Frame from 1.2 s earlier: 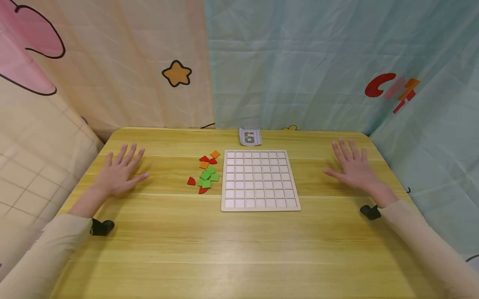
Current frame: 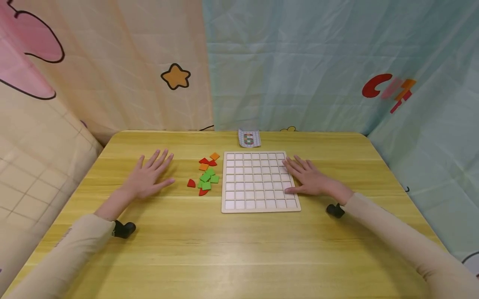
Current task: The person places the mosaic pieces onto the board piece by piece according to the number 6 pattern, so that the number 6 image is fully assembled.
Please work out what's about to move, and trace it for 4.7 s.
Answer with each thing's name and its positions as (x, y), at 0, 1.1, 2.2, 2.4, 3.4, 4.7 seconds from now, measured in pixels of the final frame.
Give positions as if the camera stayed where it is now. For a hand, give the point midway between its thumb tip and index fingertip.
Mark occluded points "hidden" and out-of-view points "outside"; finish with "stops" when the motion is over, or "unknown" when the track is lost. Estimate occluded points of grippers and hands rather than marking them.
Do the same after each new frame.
red quarter-circle mosaic piece: (192, 184) (192, 184) (191, 184) (191, 184) (198, 177) (252, 162)

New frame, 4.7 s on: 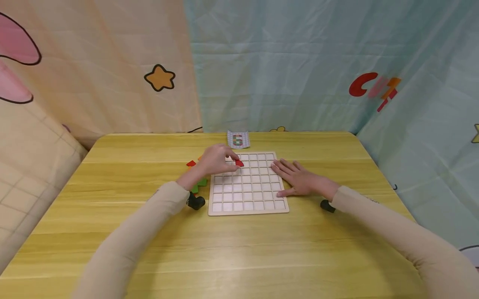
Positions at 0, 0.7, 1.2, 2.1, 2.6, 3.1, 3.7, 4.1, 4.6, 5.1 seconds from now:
red quarter-circle mosaic piece: (239, 164) (254, 163) stops
left hand: (237, 164) (254, 163) (253, 163) (250, 161) (234, 155) (207, 153) (200, 158) (200, 159) (201, 159) (205, 157)

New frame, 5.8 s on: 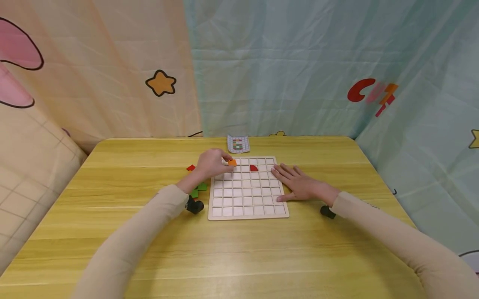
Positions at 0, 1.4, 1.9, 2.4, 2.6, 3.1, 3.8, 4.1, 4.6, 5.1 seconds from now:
orange square mosaic piece: (232, 164) (246, 167) stops
left hand: (231, 165) (245, 168) (245, 168) (245, 168) (245, 169) (235, 165) (205, 165) (198, 166) (189, 166) (190, 166)

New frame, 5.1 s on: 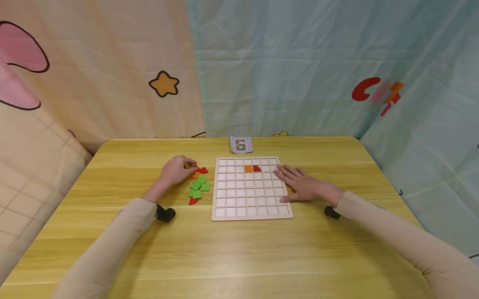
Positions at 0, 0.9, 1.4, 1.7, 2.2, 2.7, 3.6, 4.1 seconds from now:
red quarter-circle mosaic piece: (196, 168) (191, 164) (190, 165) (190, 164) (190, 164) (197, 161) (228, 165) (238, 167)
left hand: (194, 166) (192, 164) (190, 164) (187, 164) (189, 164) (196, 163) (229, 167) (238, 168)

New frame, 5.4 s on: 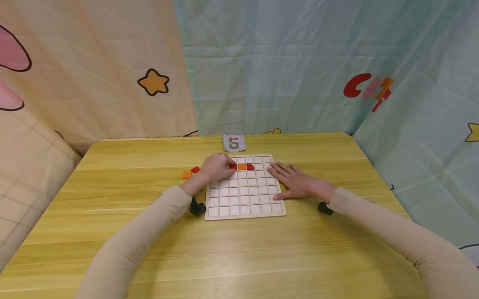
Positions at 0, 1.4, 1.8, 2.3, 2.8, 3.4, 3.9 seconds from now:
left hand: (234, 168) (204, 166) (194, 173) (189, 188) (189, 197) (188, 197) (184, 195)

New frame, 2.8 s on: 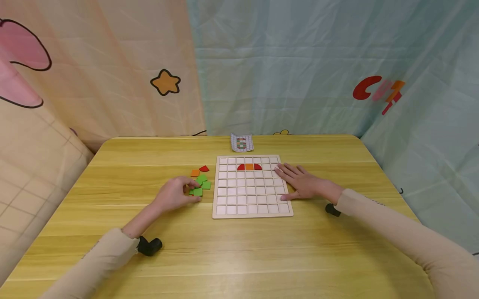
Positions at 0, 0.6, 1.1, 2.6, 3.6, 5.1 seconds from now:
green square mosaic piece: (198, 193) (198, 192) (193, 190) (210, 182) (237, 175) (241, 175)
left hand: (198, 195) (197, 195) (193, 193) (210, 184) (238, 177) (241, 175)

